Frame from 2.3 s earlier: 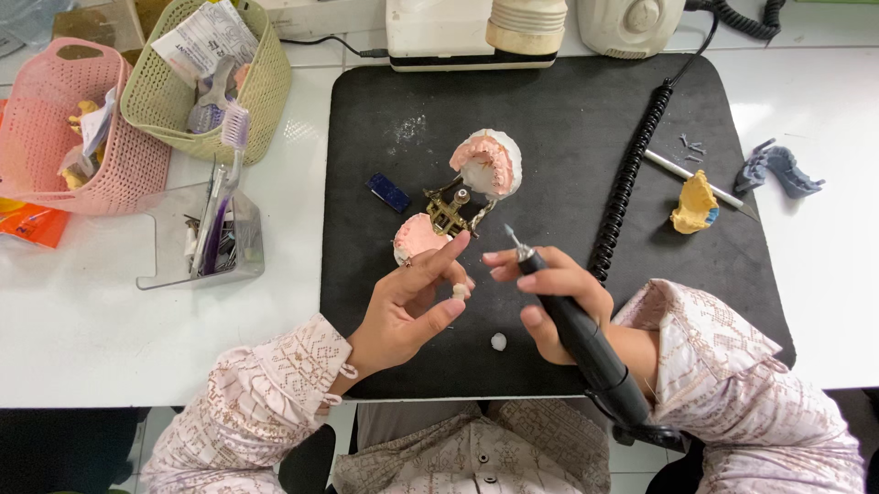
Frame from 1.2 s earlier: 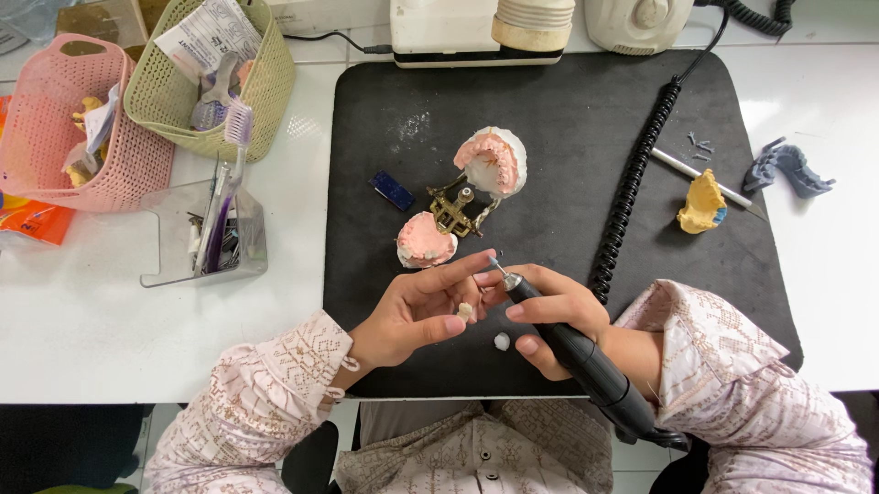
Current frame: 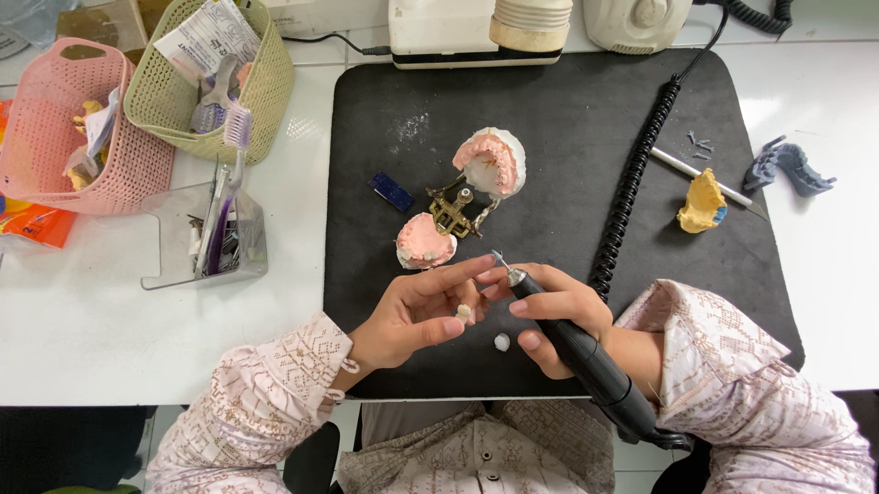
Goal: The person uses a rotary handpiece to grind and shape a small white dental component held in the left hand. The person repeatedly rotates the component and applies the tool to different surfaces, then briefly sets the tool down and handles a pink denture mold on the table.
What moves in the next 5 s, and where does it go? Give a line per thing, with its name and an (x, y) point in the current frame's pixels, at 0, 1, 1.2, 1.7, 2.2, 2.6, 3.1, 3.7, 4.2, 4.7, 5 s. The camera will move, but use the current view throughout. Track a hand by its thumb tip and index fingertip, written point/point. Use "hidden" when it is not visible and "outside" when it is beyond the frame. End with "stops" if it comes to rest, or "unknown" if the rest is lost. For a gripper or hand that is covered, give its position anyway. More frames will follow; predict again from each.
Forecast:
black rotary handpiece: (582, 357) (584, 361) (589, 352) (582, 373) (577, 376) (574, 381) stops
small white dental crown: (464, 313) (465, 313) (465, 311) (470, 302) (462, 294) (466, 281) (469, 296) stops
left hand: (458, 328)/(488, 265) (460, 328)/(490, 267) (460, 326)/(488, 264) (464, 319)/(464, 293) (460, 310)/(454, 287) (452, 292)/(449, 278) (461, 305)/(477, 289) (459, 309)/(475, 291) stops
right hand: (524, 335)/(518, 304) (522, 337)/(517, 310) (533, 325)/(527, 293) (528, 358)/(520, 329) (520, 371)/(510, 343) (515, 373)/(508, 345) (511, 378)/(500, 347) stops

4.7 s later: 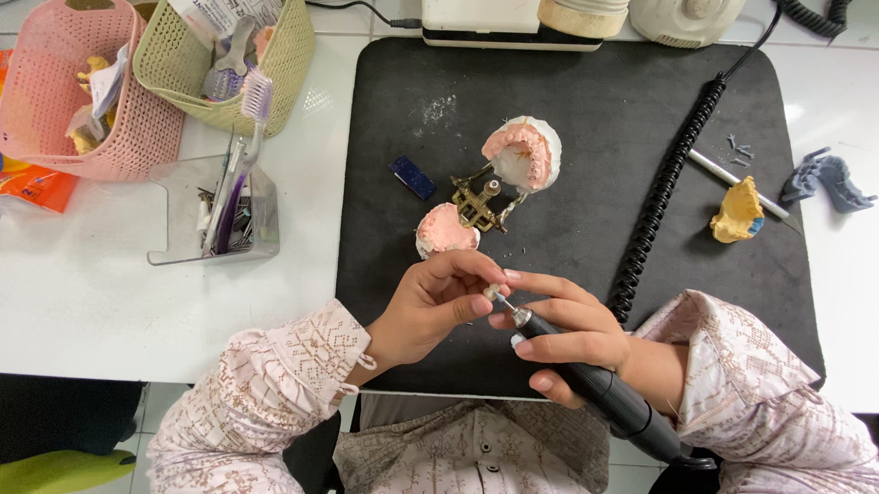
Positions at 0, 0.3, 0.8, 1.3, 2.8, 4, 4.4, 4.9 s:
black rotary handpiece: (595, 384) (595, 386) (594, 388) (595, 390) (612, 375) (612, 397) (608, 394) (614, 383)
small white dental crown: (492, 291) (491, 291) (491, 298) (490, 302) (485, 304) (492, 309) (492, 291) (450, 250)
left hand: (482, 306)/(496, 282) (482, 305)/(494, 281) (485, 311)/(486, 294) (484, 313)/(481, 299) (486, 326)/(483, 293) (487, 332)/(493, 305) (476, 299)/(484, 282) (445, 269)/(450, 242)
right hand: (536, 376)/(526, 343) (536, 380)/(526, 344) (534, 381)/(524, 348) (533, 384)/(523, 351) (558, 362)/(548, 333) (562, 396)/(550, 360) (554, 386)/(541, 349) (564, 364)/(548, 322)

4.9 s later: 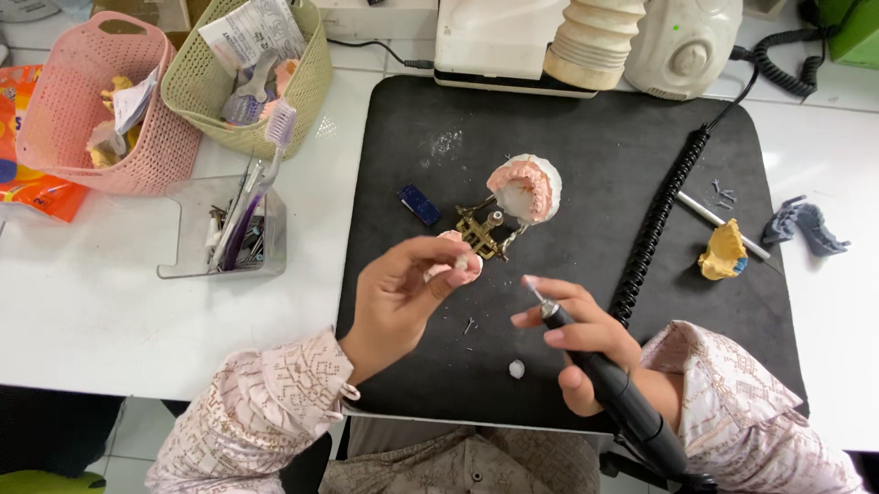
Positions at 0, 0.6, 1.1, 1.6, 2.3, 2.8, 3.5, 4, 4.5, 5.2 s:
small white dental crown: (461, 262) (483, 306) (499, 329) (500, 333) (500, 334) (500, 331) (494, 330) (495, 327) stops
left hand: (456, 280)/(462, 254) (483, 328)/(481, 297) (494, 349)/(493, 317) (496, 350)/(490, 320) (498, 353)/(492, 323) (499, 350)/(491, 320) (498, 345)/(488, 320) (500, 342)/(489, 317) (500, 340)/(494, 316) (500, 340)/(496, 313)
right hand: (567, 372)/(552, 333) (583, 395)/(587, 334) (599, 437)/(572, 354) (588, 433)/(557, 356) (581, 438)/(550, 356) (584, 426)/(562, 348) (580, 429)/(555, 352) (575, 425)/(554, 349) stops

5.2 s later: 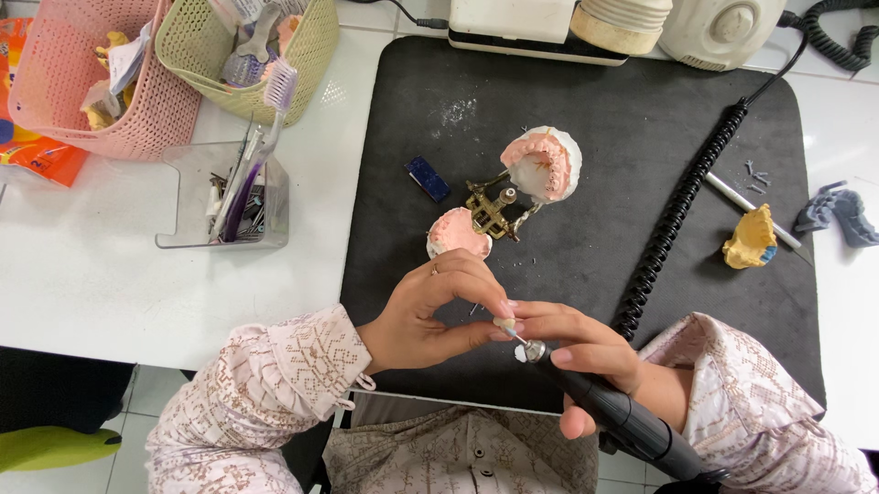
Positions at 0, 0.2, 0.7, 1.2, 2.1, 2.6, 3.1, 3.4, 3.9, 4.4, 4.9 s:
left hand: (502, 341)/(499, 313) (502, 338)/(502, 311) (501, 340)/(504, 310) (500, 336)/(513, 309) (503, 339)/(522, 315) (500, 333)/(519, 309) stops
right hand: (579, 432)/(563, 353) (592, 422)/(576, 341) (583, 430)/(568, 349) (585, 431)/(572, 350) (575, 423)/(566, 349) (576, 420)/(567, 347) (575, 423)/(565, 351) (569, 422)/(561, 349) (582, 427)/(575, 348) (572, 427)/(563, 350) (603, 415)/(599, 336)

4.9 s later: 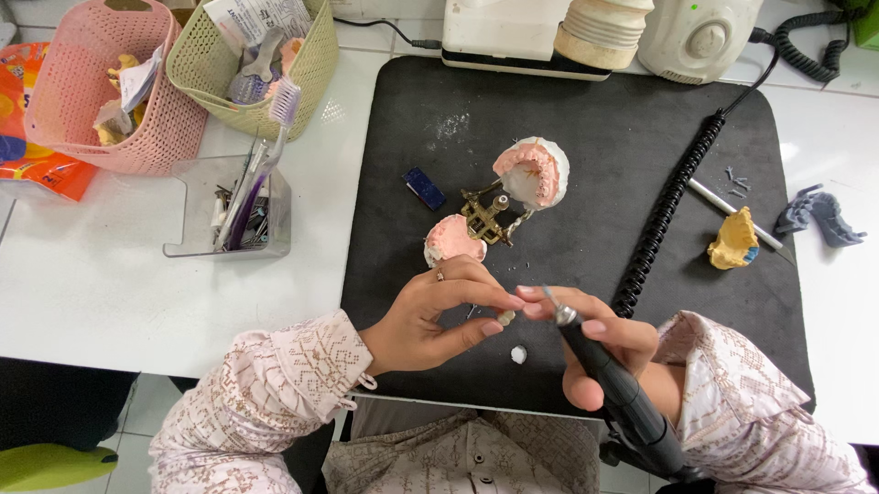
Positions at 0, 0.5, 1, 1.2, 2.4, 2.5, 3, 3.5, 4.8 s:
black rotary handpiece: (618, 388) (606, 361) (598, 369) (609, 369) (605, 409) stops
left hand: (500, 332)/(512, 305) (509, 341)/(545, 295) (508, 344)/(543, 320) (507, 336)/(533, 312) (501, 338)/(498, 316) stops
right hand: (597, 405)/(591, 328) (532, 327)/(577, 292) (535, 325)/(567, 315) (560, 321)/(583, 312) (545, 393)/(542, 373) stops

